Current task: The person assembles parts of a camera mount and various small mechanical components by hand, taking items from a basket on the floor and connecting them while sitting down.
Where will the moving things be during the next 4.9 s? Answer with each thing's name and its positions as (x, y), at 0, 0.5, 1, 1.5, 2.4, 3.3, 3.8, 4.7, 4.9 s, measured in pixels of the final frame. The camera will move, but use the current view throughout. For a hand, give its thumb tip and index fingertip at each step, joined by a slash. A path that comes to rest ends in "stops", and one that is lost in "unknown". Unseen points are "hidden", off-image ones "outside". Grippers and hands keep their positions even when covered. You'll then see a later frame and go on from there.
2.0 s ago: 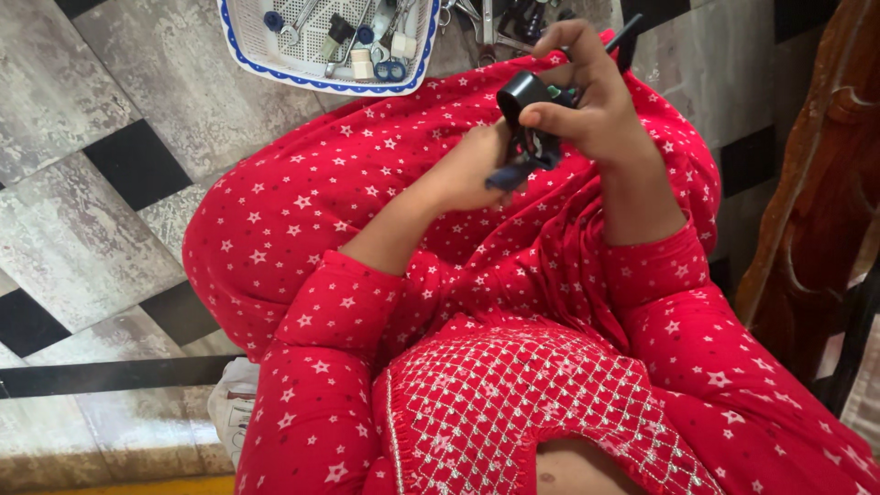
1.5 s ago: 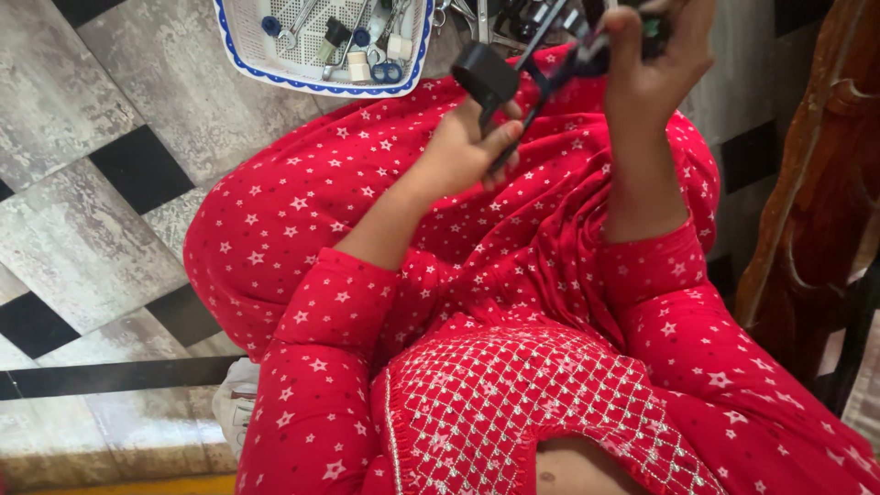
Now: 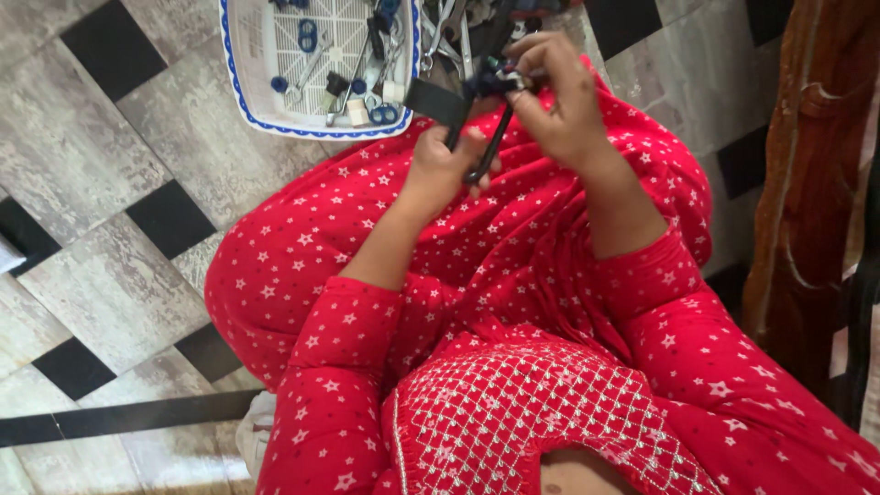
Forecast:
black metal bracket with loop handle: (484, 89) (527, 82) (538, 85) (552, 86) (547, 136) (519, 113) (520, 118) (481, 84) (502, 90)
dark patterned rag: (500, 80) (529, 74) (550, 69) (543, 102) hidden (432, 145) (493, 110) (516, 62) (497, 113)
left hand: (479, 128)/(488, 136) (497, 119)/(412, 71) (539, 193)/(517, 84) (538, 194)/(485, 81) (524, 167)/(520, 163) (482, 148)/(482, 121) (489, 138)/(494, 134) (461, 104)/(467, 113) (471, 111)/(472, 119)
right hand: (513, 91)/(521, 71) (512, 71)/(523, 55) (536, 64)/(541, 53) (563, 72)/(548, 89) (512, 80)/(531, 97) (452, 163)/(427, 161) (513, 114)/(503, 103) (531, 83)/(520, 36) (501, 106)/(495, 41)

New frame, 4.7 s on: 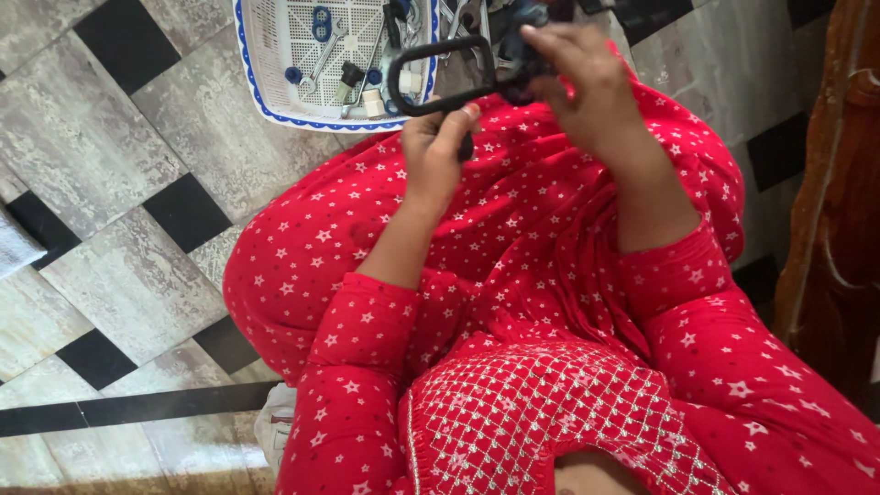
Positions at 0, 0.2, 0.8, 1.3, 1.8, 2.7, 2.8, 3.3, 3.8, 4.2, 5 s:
black metal bracket with loop handle: (488, 89) (509, 94) (500, 93) (496, 93) (495, 92) (481, 84) (479, 83) (477, 81) (486, 84) (482, 103) (427, 122)
dark patterned rag: (523, 66) (504, 117) (489, 117) (483, 127) (478, 128) (473, 113) (475, 104) (479, 101) (511, 71) (528, 80) (477, 124)
left hand: (468, 109)/(474, 118) (478, 116)/(479, 124) (472, 115)/(469, 120) (469, 113)/(470, 113) (465, 113)/(467, 108) (452, 100)/(461, 109) (452, 101)/(460, 111) (442, 102)/(451, 109) (447, 110)/(455, 127) (442, 124)/(449, 138) (370, 105)/(383, 117)
right hand: (539, 87)/(527, 40) (508, 111)/(501, 45) (489, 106)/(496, 82) (487, 105)/(491, 79) (486, 104)/(490, 81) (481, 94)/(482, 71) (484, 89)/(485, 66) (498, 81)/(497, 56) (523, 37)/(529, 18) (539, 33)/(534, 32) (506, 89)/(500, 81)

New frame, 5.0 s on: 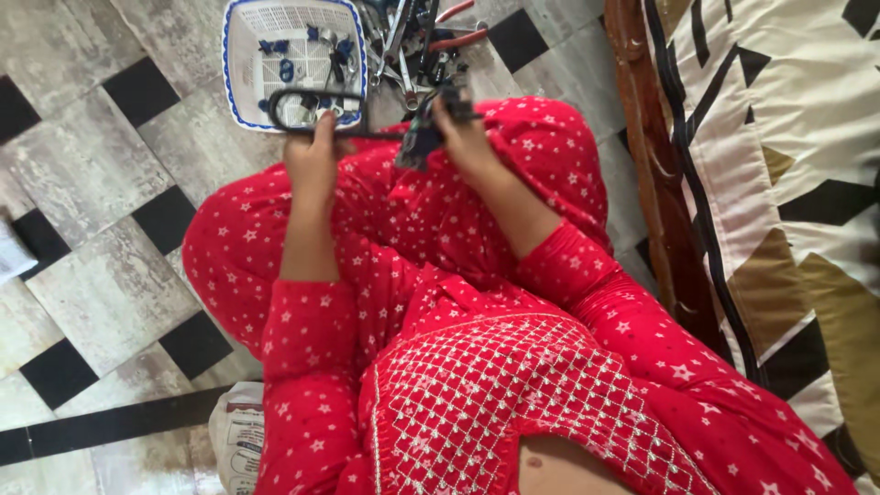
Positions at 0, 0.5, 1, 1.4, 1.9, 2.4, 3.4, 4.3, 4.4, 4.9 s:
black metal bracket with loop handle: (378, 135) (378, 143) (379, 135) (376, 126) (379, 128) (378, 127) (380, 129) (365, 87) (363, 80) (374, 82)
dark patterned rag: (421, 138) (416, 145) (418, 133) (411, 129) (413, 131) (414, 131) (417, 127) (403, 58) (398, 38) (419, 56)
left hand: (329, 117)/(342, 130) (339, 124)/(347, 136) (344, 118)/(346, 147) (338, 108)/(333, 135) (341, 113)/(330, 139) (344, 108)/(349, 134) (341, 114)/(346, 125) (323, 86)/(342, 108) (322, 84)/(341, 105) (332, 89)/(350, 103)
right hand: (439, 106)/(436, 104) (430, 114)/(433, 123) (432, 102)/(429, 112) (424, 88)/(420, 102) (426, 96)/(423, 105) (418, 98)/(417, 108) (436, 100)/(427, 100) (412, 21)/(425, 49) (413, 13)/(425, 41) (414, 30)/(409, 11)

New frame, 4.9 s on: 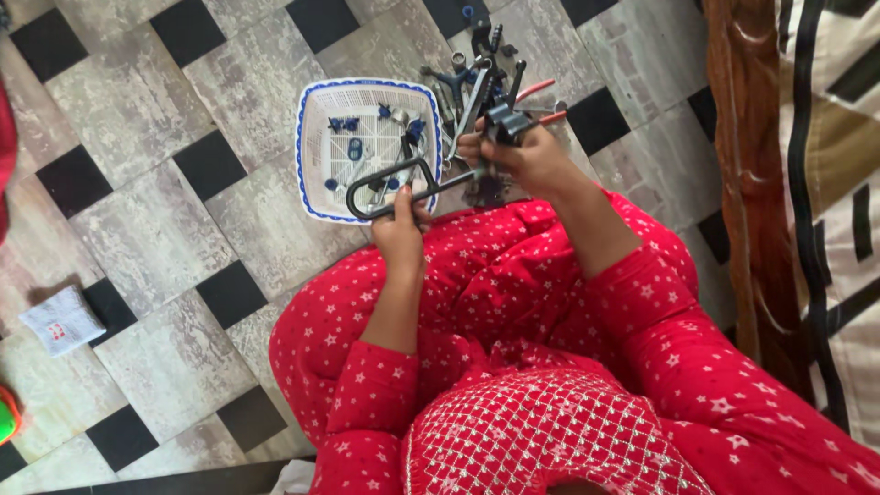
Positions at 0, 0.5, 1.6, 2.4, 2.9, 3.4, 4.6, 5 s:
black metal bracket with loop handle: (444, 184) (445, 192) (471, 215) (497, 218) (481, 208) (483, 212) (467, 204) (478, 206)
dark patterned rag: (490, 165) (485, 160) (539, 157) (552, 142) (521, 133) (515, 140) (510, 130) (509, 150)
left hand: (403, 188)/(418, 198) (405, 195)/(417, 204) (430, 214)/(445, 233) (469, 223)/(478, 234) (454, 219)/(465, 230) (454, 219)/(463, 230) (440, 215)/(449, 224) (448, 216)/(460, 234)
right hand: (487, 144)/(481, 125) (499, 136)/(497, 142) (506, 158)/(519, 133) (606, 66)/(564, 100) (562, 89)/(532, 90) (495, 154)/(500, 141) (514, 129)/(519, 104) (505, 143)/(510, 121)

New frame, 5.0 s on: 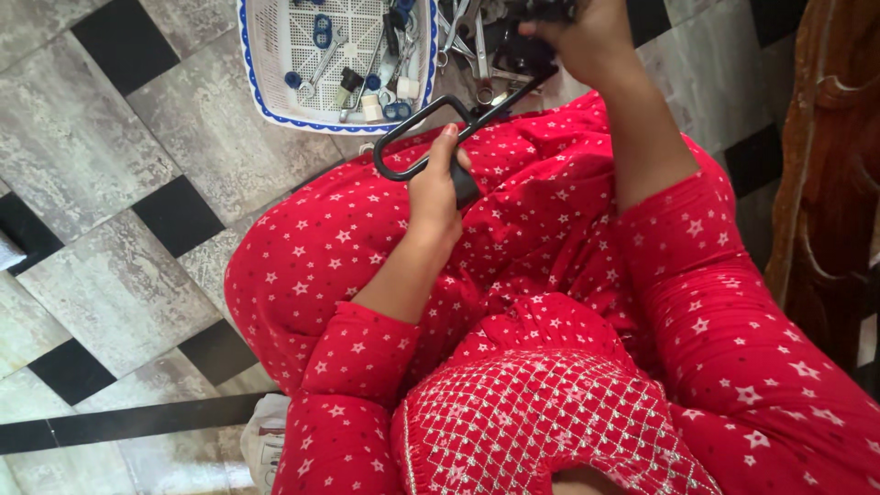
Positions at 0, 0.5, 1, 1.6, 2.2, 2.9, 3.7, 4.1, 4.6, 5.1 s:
black metal bracket with loop handle: (484, 118) (489, 126) (482, 117) (490, 140) (435, 108) (324, 78) (313, 118) (334, 80) stops
dark patterned rag: (529, 41) (526, 45) (469, 78) (394, 121) (403, 122) (487, 116) (565, 53) (529, 62) (515, 62) (518, 164)
curved black metal lever: outside outside outside outside outside outside outside outside (504, 43) (451, 107)
left hand: (446, 130)/(460, 154) (450, 134)/(463, 155) (462, 137)/(465, 149) (469, 148)/(443, 122) (422, 125)/(429, 126) (316, 95)/(352, 113) (319, 117)/(314, 143) (402, 110)/(344, 99) (443, 110)/(409, 76) (429, 99)/(441, 84)
right hand: (526, 30)/outside (558, 32)/(561, 9) unknown

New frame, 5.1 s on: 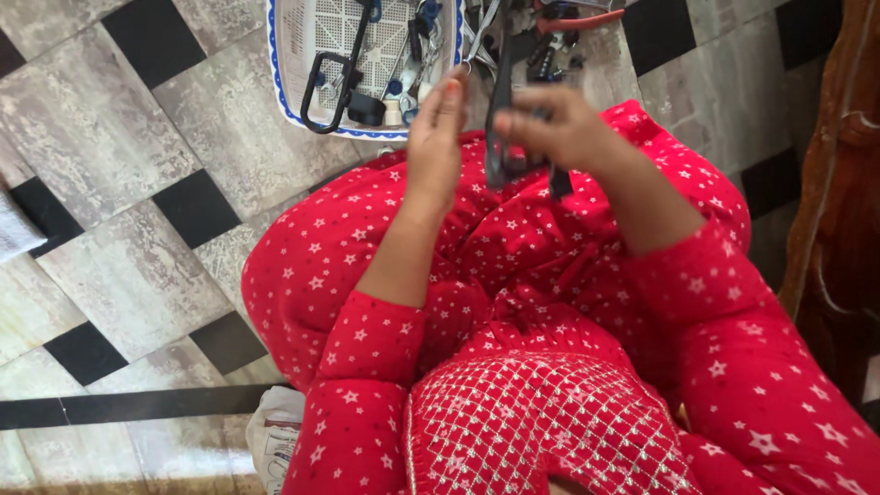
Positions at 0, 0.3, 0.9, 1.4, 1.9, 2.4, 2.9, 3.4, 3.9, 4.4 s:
dark patterned rag: (536, 162) (522, 181) (498, 124) (566, 112) (609, 75) (525, 53) (581, 73) (530, 108) (471, 131) (525, 121)
curved black metal lever: (499, 96) (474, 96) (520, 94) (576, 120) (524, 122) (516, 126) (495, 97) (538, 157) (511, 164) (461, 99)
left hand: (453, 87)/(466, 73) (479, 100)/(495, 105) (498, 142)/(511, 133) (540, 163)/(538, 166) (500, 155)/(489, 138) (502, 155)/(495, 147) (494, 127)/(488, 117) (507, 128)/(499, 115) (478, 108)/(462, 95) (383, 68)/(374, 75)
right hand: (501, 121)/(502, 127) (504, 133)/(504, 141) (513, 105)/(510, 55) (606, 18)/(570, 29) outside/(647, 28) (497, 67)/(520, 84) (620, 7)/(600, 24) (518, 70)/(509, 68) (472, 138)/(462, 72) (506, 133)/(514, 99)

